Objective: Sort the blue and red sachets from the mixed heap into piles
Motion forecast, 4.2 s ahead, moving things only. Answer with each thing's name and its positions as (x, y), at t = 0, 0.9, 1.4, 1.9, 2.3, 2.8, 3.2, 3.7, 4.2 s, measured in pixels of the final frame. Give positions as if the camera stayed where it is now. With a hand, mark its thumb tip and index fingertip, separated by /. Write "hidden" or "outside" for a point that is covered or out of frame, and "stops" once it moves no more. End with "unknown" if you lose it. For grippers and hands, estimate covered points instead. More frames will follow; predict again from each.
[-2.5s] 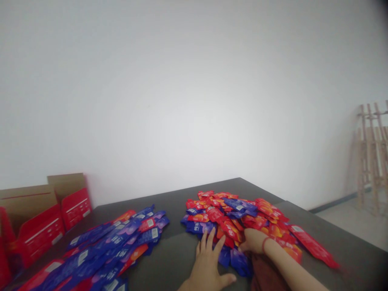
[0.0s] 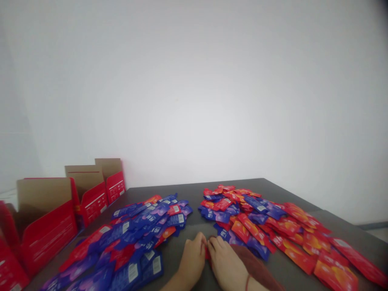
brown cloth: (256, 266) (266, 270) (268, 270) (252, 262) (242, 273) (260, 267) (254, 264) (250, 259) (257, 265)
red sachet: (208, 252) (217, 251) (217, 251) (204, 252) (212, 229) (210, 250) (202, 250) (204, 248) (209, 251)
left hand: (200, 245)/(206, 247) (196, 245)/(203, 241) (197, 246)/(205, 243) (198, 251)/(206, 242) (191, 229)/(197, 225) (196, 255)/(202, 249) (199, 256)/(203, 245) (198, 254)/(202, 246) (196, 258)/(199, 247)
right hand: (214, 256)/(207, 246) (227, 262)/(219, 262) (227, 262)/(217, 266) (216, 270)/(198, 259) (238, 244)/(228, 245) (229, 263)/(213, 248) (215, 265)/(201, 251) (220, 256)/(205, 250) (227, 253)/(214, 241)

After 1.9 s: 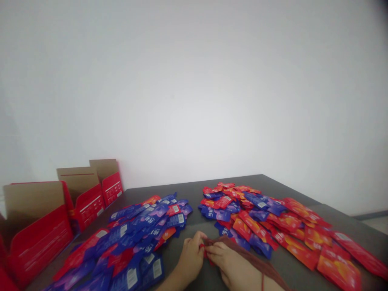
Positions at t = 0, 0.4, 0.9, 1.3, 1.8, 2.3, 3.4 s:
brown cloth: (255, 261) (245, 272) (263, 265) (256, 262) (252, 257) (259, 262) hidden
red sachet: (206, 252) (213, 228) (211, 250) (203, 250) (205, 248) (211, 251) (213, 247)
left hand: (199, 251)/(207, 241) (192, 229)/(198, 225) (197, 256)/(203, 249) (200, 256)/(204, 244) (199, 255)/(203, 246) (197, 258)/(200, 247) (196, 251)/(199, 252)
right hand: (218, 271)/(200, 260) (239, 243)/(230, 244) (231, 262)/(215, 248) (217, 265)/(202, 251) (221, 255)/(207, 249) (228, 251)/(215, 240) unknown

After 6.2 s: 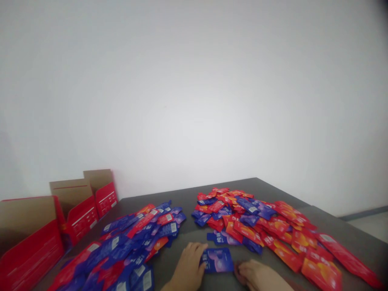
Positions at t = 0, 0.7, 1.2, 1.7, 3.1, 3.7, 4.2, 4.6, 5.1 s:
brown cloth: (239, 271) (246, 266) (253, 266) (267, 266) (258, 268) (265, 278) (268, 272) (271, 267) (270, 264)
blue sachet: (218, 260) (203, 254) (202, 260) (209, 258) (216, 257) (233, 260) (219, 239) (216, 263) (214, 264)
left hand: (204, 269)/(208, 249) (192, 268)/(200, 242) (192, 258)/(201, 241) (193, 259)/(200, 245) (205, 264)/(206, 258) (212, 262)/(211, 256) (196, 244)/(198, 249) (199, 269)/(204, 258) (198, 269)/(206, 257)
right hand: (245, 273)/(235, 271) (205, 278)/(197, 262) (209, 273)/(204, 256) (226, 259)/(215, 249) (220, 280)/(206, 277) (246, 259)/(238, 252) unknown

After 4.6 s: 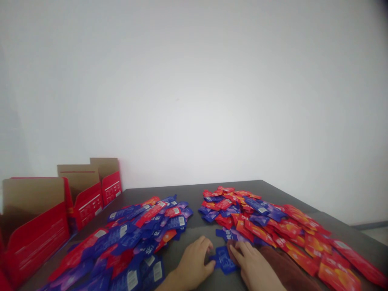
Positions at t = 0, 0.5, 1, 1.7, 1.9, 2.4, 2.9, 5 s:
brown cloth: (281, 268) (280, 266) (283, 265) (292, 274) (282, 277) (256, 267) stops
blue sachet: (225, 259) (222, 259) (223, 259) (228, 256) (231, 250) (226, 244) (208, 236) (167, 223)
heap of red and blue sachets: (271, 226) (271, 226) (271, 226) (271, 226) (271, 226) (269, 225) (256, 221) (240, 213)
left hand: (207, 263)/(213, 253) (206, 263)/(215, 252) (207, 262)/(214, 239) (205, 260)/(215, 242) (220, 259)/(225, 243) (218, 258)/(222, 245) (205, 233)/(204, 232) (226, 250)/(227, 235)
right hand: (245, 264)/(227, 249) (247, 269)/(230, 261) (242, 259)/(231, 261) (256, 271)/(237, 260) (237, 280)/(226, 279) (304, 228)/(306, 221) (283, 229)/(285, 221) (258, 232)/(251, 219)

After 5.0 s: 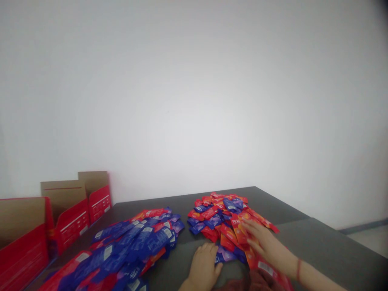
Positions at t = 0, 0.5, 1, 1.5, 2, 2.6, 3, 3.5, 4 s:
brown cloth: (250, 285) (259, 278) (270, 270) (266, 289) (261, 286) (266, 290) (265, 288) (231, 266) (264, 289)
blue sachet: (225, 255) (219, 254) (218, 258) (229, 270) (228, 265) (209, 277) (220, 266) (215, 277) (221, 270)
left hand: (219, 266)/(220, 250) (206, 265)/(206, 251) (201, 260)/(202, 273) (203, 272)/outside (203, 276)/(202, 289) (199, 275)/(200, 279) (197, 270)/(199, 278) stops

